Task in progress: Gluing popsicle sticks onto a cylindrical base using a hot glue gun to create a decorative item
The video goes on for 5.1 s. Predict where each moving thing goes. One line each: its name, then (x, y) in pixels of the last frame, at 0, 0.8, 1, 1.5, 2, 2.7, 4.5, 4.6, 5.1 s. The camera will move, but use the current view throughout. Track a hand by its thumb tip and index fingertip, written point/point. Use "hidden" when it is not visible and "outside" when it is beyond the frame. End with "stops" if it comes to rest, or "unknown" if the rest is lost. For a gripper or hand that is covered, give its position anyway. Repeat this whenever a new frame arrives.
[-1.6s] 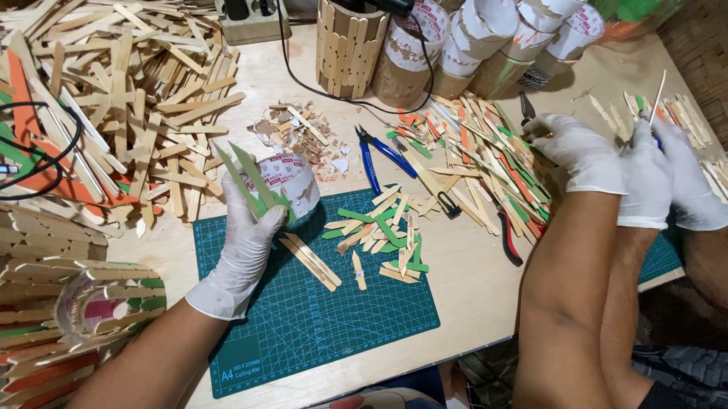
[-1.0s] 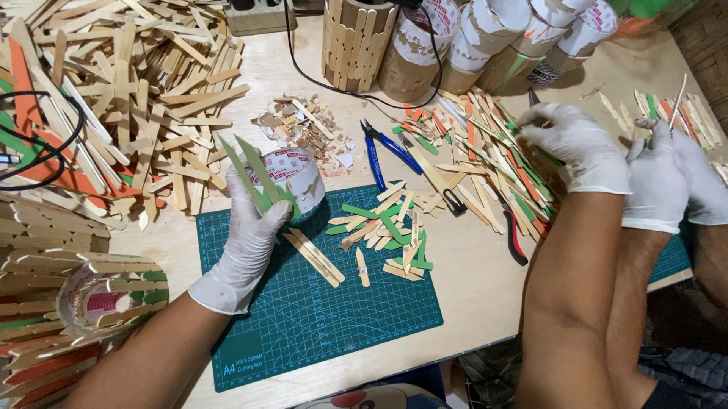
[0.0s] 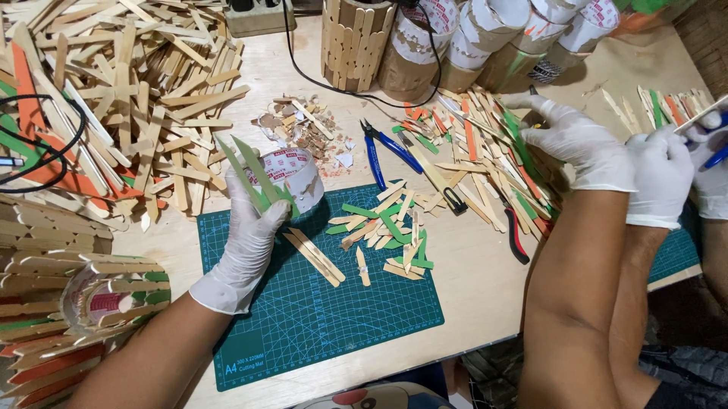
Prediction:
cardboard tape core with green sticks: (288, 182) (289, 184) (288, 183) (299, 189) (291, 190) (295, 188) (305, 191) (305, 189) (300, 186)
bright green popsicle stick: (512, 125) (495, 111) (501, 107) (408, 175) (366, 158) hidden hidden hidden hidden
long pointed green popsicle stick: hidden hidden hidden hidden hidden hidden hidden (448, 142) (375, 164)
left hand: (295, 198)/(258, 152) (287, 204)/(251, 151) (288, 203)/(251, 151) (291, 208)/(272, 167) (289, 213)/(269, 158) (294, 208)/(268, 154) (307, 212)/(266, 157) (307, 214)/(270, 160) (301, 209)/(275, 154)
right hand: (524, 135)/(505, 104) (510, 123)/(494, 95) (518, 128)/(497, 85) (420, 195)/(403, 126) (374, 183)/(364, 110) (538, 128)/(532, 115) unknown

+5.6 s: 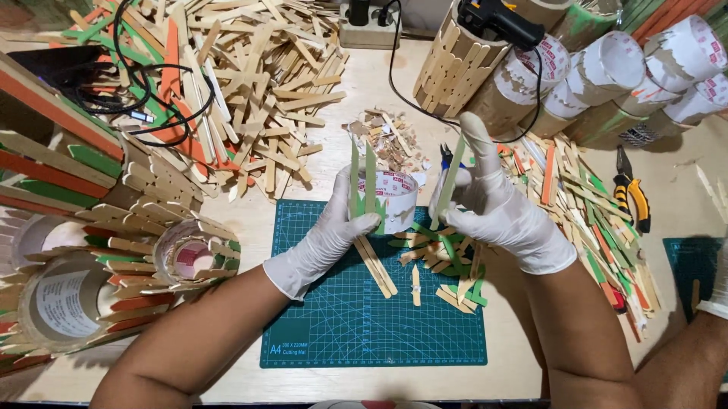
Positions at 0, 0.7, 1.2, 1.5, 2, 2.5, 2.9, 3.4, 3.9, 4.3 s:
long pointed green popsicle stick: (449, 180) (432, 194) (422, 199) (414, 199) (405, 199) stops
right hand: (439, 221)/(463, 120) (422, 221)/(445, 144) (418, 218)/(433, 161) (411, 212)/(422, 148) (398, 216)/(403, 148) (396, 214)/(403, 143) (399, 212)/(404, 144) (398, 211)/(404, 146) stops

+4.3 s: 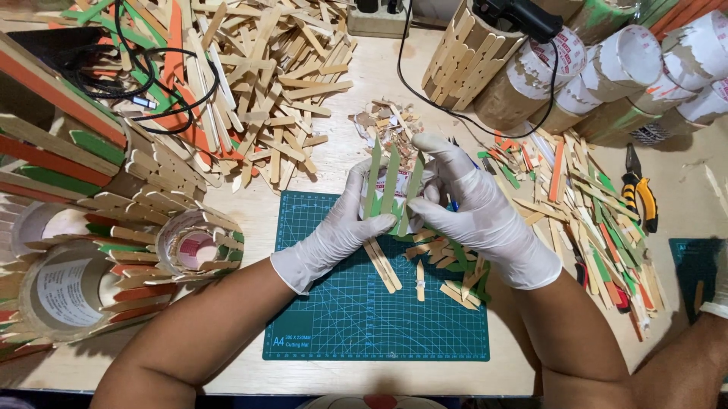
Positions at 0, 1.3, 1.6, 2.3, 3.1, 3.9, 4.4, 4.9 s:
long pointed green popsicle stick: (411, 193) (401, 181) (401, 182) (401, 180) (396, 179) (395, 175) (394, 175) (400, 173)
black hot glue gun: (521, 16) (521, 16) (521, 16) (521, 16) (521, 16) (521, 16) outside outside
left hand: (397, 220)/(383, 160) (394, 207)/(377, 153) (395, 207)/(377, 152) (392, 203)/(376, 151) (392, 201)/(375, 148) (401, 213)/(374, 148) (396, 217)/(374, 151) (397, 218)/(379, 151)
right hand: (409, 201)/(413, 135) (385, 227)/(393, 172) (382, 228)/(390, 173) (383, 225)/(391, 173) (385, 222)/(396, 171) (456, 177)/(448, 134) (520, 20)/outside outside

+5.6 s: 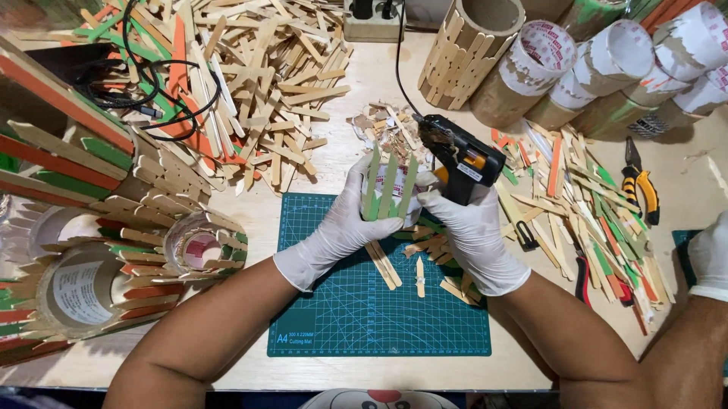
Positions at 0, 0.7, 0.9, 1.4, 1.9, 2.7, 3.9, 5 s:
cardboard tape core with green sticks: (394, 195) (392, 193) (392, 190) (392, 188) (384, 183) (378, 179) (383, 186) (383, 185)
long pointed green popsicle stick: (407, 187) (412, 184) (411, 182) (408, 181) (389, 169) (378, 164) (384, 171) (384, 170)
black hot glue gun: (461, 156) (446, 156) (444, 155) (443, 150) (478, 181) (456, 208) (463, 214) (452, 220)
left hand: (407, 226)/(383, 153) (406, 222)/(384, 153) (402, 222)/(384, 153) (406, 222)/(383, 151) (395, 209)/(370, 148) (383, 198)/(362, 147) (388, 205)/(368, 151) (391, 206)/(370, 153)
right hand: (403, 187)/(421, 159) (400, 192)/(428, 158) (398, 190)/(426, 155) (399, 185)/(423, 152) (447, 207)/(439, 203) (449, 241)/(429, 199) (448, 226)/(437, 217) (438, 230)/(431, 225)

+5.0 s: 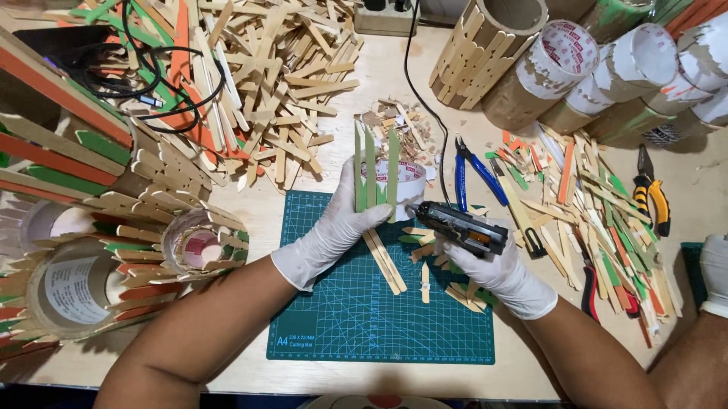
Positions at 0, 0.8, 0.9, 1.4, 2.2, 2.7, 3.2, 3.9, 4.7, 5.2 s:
black hot glue gun: (462, 227) (464, 227) (465, 227) (459, 223) (458, 226) (457, 227) (449, 232) (541, 20) (532, 17) (532, 17)
right hand: (445, 235)/(438, 230) (445, 236)/(441, 232) (445, 236)/(439, 236) (444, 237)/(440, 238) (444, 234)/(442, 237) (442, 241)/(444, 223) (444, 232)/(441, 228) (536, 53)/(537, 3) (525, 146)/(513, 135) (520, 180)/(515, 168)

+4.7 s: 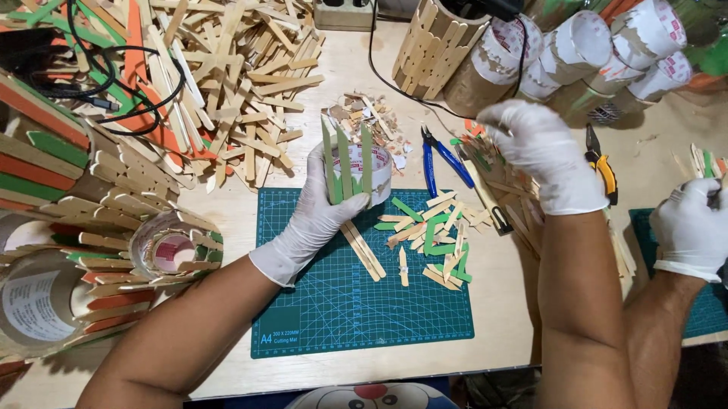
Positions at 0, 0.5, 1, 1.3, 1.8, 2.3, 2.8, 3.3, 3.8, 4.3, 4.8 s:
short green stick piece: (460, 141) (460, 141) (480, 161) (449, 177) (383, 198) (379, 200) (378, 196) stops
right hand: (486, 129)/(475, 119) (484, 163)/(479, 152) (489, 171)/(480, 159) (453, 186)/(440, 159) (378, 210)/(380, 188) (383, 195)/(380, 175) (377, 201)/(378, 165) (376, 208)/(377, 169) (377, 208)/(379, 172) (378, 203)/(378, 171) (377, 199)/(377, 170)

